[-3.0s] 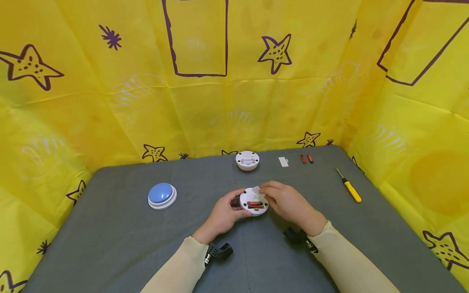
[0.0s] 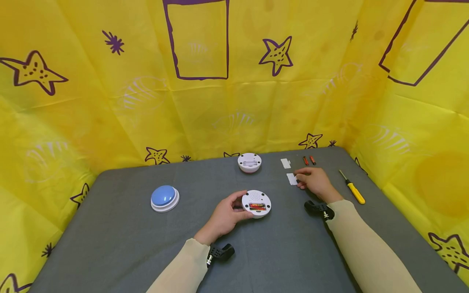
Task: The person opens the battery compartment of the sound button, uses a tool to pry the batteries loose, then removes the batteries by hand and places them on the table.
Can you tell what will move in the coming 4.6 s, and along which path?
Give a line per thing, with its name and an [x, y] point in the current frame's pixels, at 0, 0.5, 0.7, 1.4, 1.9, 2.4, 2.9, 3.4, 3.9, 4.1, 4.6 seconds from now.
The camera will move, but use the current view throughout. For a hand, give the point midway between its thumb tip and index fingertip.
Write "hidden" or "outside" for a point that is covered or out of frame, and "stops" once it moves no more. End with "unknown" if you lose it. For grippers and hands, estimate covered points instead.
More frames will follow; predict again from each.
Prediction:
yellow screwdriver: [353, 190] [353, 190] [353, 190] [353, 190] [353, 190] [353, 190] [356, 188] [355, 188] [359, 185] [358, 184] [345, 176]
right hand: [295, 175] [306, 160] [303, 163] [353, 172] [375, 181] [367, 187] [355, 191] [355, 192] [361, 187] [360, 184] [346, 178]

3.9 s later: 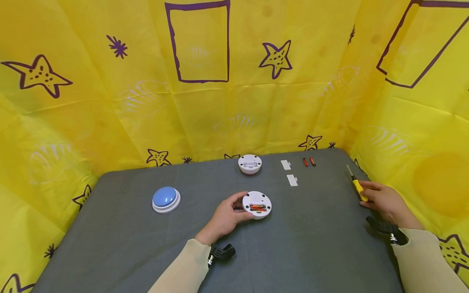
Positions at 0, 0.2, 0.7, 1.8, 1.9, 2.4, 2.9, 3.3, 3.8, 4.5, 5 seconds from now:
yellow screwdriver: [358, 186] [358, 184] [344, 176] [315, 166] [313, 167] [300, 173] [288, 180] [281, 185] [275, 187] [271, 188] [278, 188]
right hand: [360, 187] [359, 185] [346, 179] [323, 155] [320, 155] [305, 161] [290, 168] [281, 174] [272, 179] [263, 186] [275, 179]

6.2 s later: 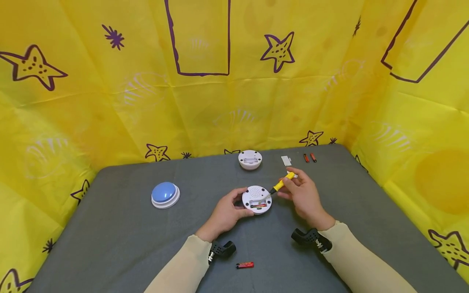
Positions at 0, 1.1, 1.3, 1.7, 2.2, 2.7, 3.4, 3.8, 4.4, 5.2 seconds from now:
yellow screwdriver: [279, 186] [285, 187] [285, 187] [285, 187] [284, 187] [282, 189] [287, 190] [288, 191] [288, 191] [276, 194]
right hand: [283, 174] [288, 176] [288, 176] [286, 176] [286, 177] [281, 180] [290, 179] [293, 181] [294, 181] [272, 191]

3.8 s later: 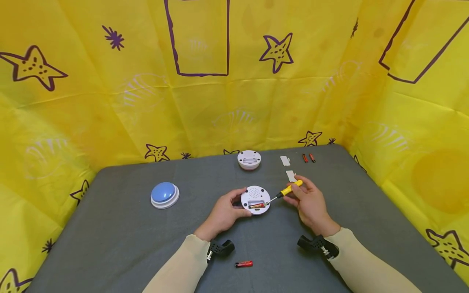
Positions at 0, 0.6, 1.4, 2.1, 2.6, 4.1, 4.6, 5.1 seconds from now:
yellow screwdriver: [287, 190] [287, 190] [275, 194] [287, 190] [286, 191] [290, 185] stops
right hand: [292, 181] [293, 181] [271, 191] [292, 182] [293, 183] [299, 181] [296, 183] [295, 188]

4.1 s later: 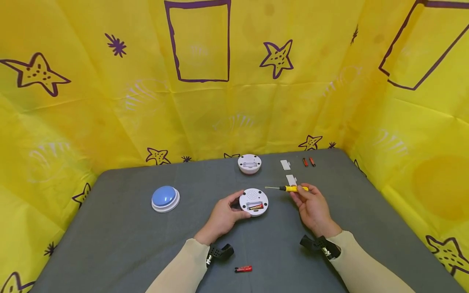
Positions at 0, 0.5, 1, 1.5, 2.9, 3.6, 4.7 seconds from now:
yellow screwdriver: [289, 189] [287, 189] [288, 190] [326, 179] [357, 194] hidden [358, 194]
right hand: [299, 185] [296, 188] [295, 193] [326, 179] [355, 193] [339, 175] [242, 269]

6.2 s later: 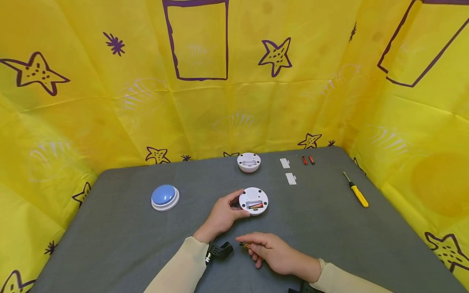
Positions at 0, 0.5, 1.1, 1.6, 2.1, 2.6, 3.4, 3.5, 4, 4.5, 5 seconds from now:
red and black battery: [245, 245] [255, 240] [303, 178] [320, 168] [320, 176] stops
right hand: [240, 247] [251, 238] [302, 175] [318, 165] [318, 174] [318, 173] [319, 173] [319, 173] [319, 166] [290, 177] [266, 199]

